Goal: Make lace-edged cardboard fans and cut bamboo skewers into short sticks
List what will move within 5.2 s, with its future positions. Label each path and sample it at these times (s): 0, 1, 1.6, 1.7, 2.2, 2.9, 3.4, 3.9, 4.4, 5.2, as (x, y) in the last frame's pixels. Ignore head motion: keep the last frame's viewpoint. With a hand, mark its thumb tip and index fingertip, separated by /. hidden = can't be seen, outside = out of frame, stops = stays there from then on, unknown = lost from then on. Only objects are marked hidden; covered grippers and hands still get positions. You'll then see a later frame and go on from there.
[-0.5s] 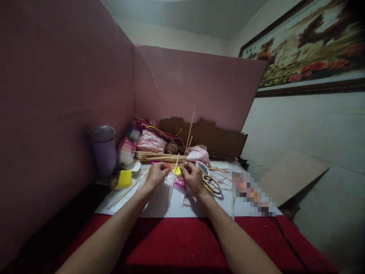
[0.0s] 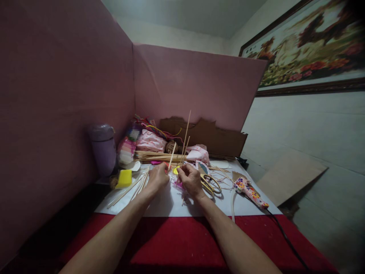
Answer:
long bamboo skewer: (185, 143) (171, 148) (171, 149) (171, 149) (172, 150) (167, 152) (171, 151) stops
short bamboo stick: (185, 151) (170, 167) (170, 167) (170, 167) (170, 168) (168, 168) (171, 166) (171, 169) (170, 172) (171, 173)
left hand: (165, 175)/(169, 171) (177, 162)/(176, 164) (177, 159)/(174, 165) (177, 160)/(173, 166) (176, 157)/(176, 162) (170, 149)/(172, 154) (172, 139)/(172, 139) (175, 154)/(176, 158) (176, 162)/(174, 167) (175, 163)/(173, 168)
right hand: (178, 168)/(180, 173) (168, 183)/(169, 186) (167, 180)/(170, 186) (167, 180)/(169, 185) (167, 181)/(169, 187) (169, 183)/(171, 186) (169, 181)/(171, 185) (168, 180)/(171, 185) stops

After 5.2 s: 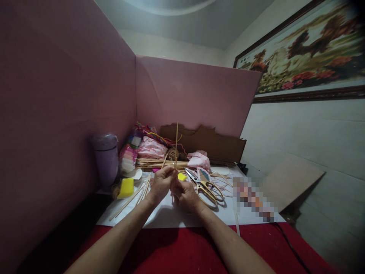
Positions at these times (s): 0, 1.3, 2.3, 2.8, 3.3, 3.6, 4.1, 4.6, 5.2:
long bamboo skewer: (176, 161) (176, 161) (176, 161) (176, 161) (177, 162) (173, 161) (174, 160) (170, 160) (168, 161)
right hand: (170, 187)/(173, 194) (172, 188)/(173, 194) (173, 190)/(173, 195) (172, 190)/(174, 195) (173, 188)/(173, 191) (174, 187)/(174, 191) (168, 192)/(169, 189) stops

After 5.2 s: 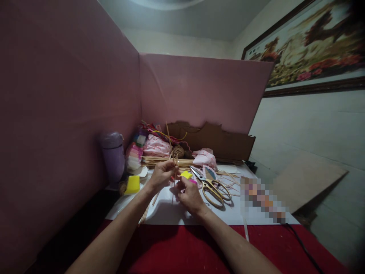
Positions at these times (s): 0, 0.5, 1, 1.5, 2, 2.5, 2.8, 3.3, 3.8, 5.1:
right hand: (171, 189)/(173, 185) (171, 190)/(172, 183) (173, 189)/(176, 179) (174, 192)/(176, 194) (175, 192)/(176, 195) (174, 192)/(176, 195) (175, 192)/(177, 195) (177, 193)/(177, 195) (176, 191)/(175, 195) (178, 188)/(178, 191)

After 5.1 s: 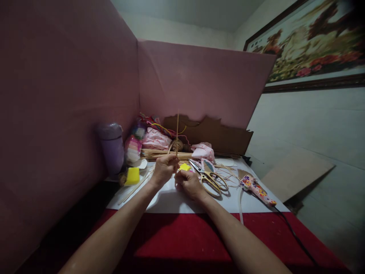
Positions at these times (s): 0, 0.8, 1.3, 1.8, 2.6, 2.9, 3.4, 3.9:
gold-handled scissors: (207, 176) (207, 176) (207, 176) (203, 173) (223, 175) (219, 172) (213, 171) (211, 170)
long bamboo skewer: (177, 149) (179, 148) (179, 147) (181, 148) (180, 153) (185, 155) (185, 158) (185, 159)
short bamboo stick: (176, 167) (177, 168) (177, 168) (178, 172) (172, 177) (169, 190) (163, 195) hidden
left hand: (179, 160)/(179, 165) (183, 157)/(183, 160) (183, 151)/(181, 156) (184, 153)/(183, 158) (183, 153)/(183, 159) (186, 155)/(185, 164) (187, 161)/(186, 167) (186, 161)/(187, 167)
right hand: (177, 179)/(177, 182) (175, 178)/(177, 184) (174, 177)/(175, 184) (209, 180)/(205, 172) (217, 186)/(214, 172) (210, 182)/(210, 173) (203, 179)/(205, 172) (203, 179)/(204, 173)

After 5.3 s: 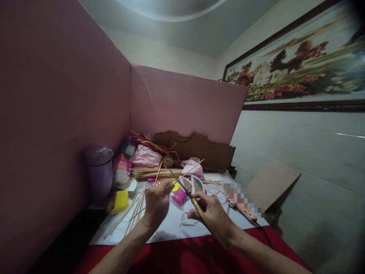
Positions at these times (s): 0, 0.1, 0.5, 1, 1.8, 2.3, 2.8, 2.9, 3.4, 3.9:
gold-handled scissors: (196, 204) (195, 204) (196, 204) (195, 204) (196, 205) (216, 185) (200, 195) hidden hidden hidden
short bamboo stick: hidden hidden (155, 219) (156, 216) (157, 236) (165, 222) (162, 217) (157, 215) hidden hidden
left hand: (174, 185)/(173, 193) (176, 184)/(172, 193) (175, 189)/(166, 194) (174, 185)/(168, 192) (176, 194)/(168, 199) (172, 179)/(172, 184) (174, 179)/(173, 187) (175, 180)/(173, 188) (178, 193)/(177, 198) (177, 192)/(175, 200)
right hand: (186, 213)/(191, 206) (186, 215)/(192, 207) (188, 224)/(192, 202) (187, 224)/(191, 201) (190, 233)/(193, 203) (211, 186)/(213, 186) (202, 183)/(201, 186) (198, 178)/(197, 178) (186, 186)/(183, 181) (184, 186)/(186, 188)

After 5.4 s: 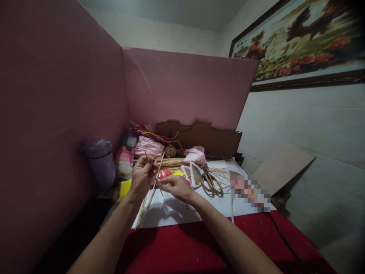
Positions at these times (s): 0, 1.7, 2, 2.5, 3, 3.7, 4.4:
short bamboo stick: (159, 185) (169, 168) (170, 166) (170, 165) (173, 164) (169, 171) (166, 170)
long bamboo skewer: hidden hidden hidden (141, 205) (162, 157) (167, 156) (164, 156)
left hand: (155, 159)/(153, 162) (147, 178)/(141, 183) (148, 179)/(146, 180) (156, 179)/(155, 183) (168, 172)/(163, 173) (172, 176)/(168, 176) (172, 173)/(169, 178)
right hand: (160, 185)/(158, 186) (168, 184)/(169, 191) (168, 185)/(170, 192) (167, 185)/(169, 192) (170, 182)/(171, 189) (172, 190)/(170, 195) (170, 191)/(168, 193)

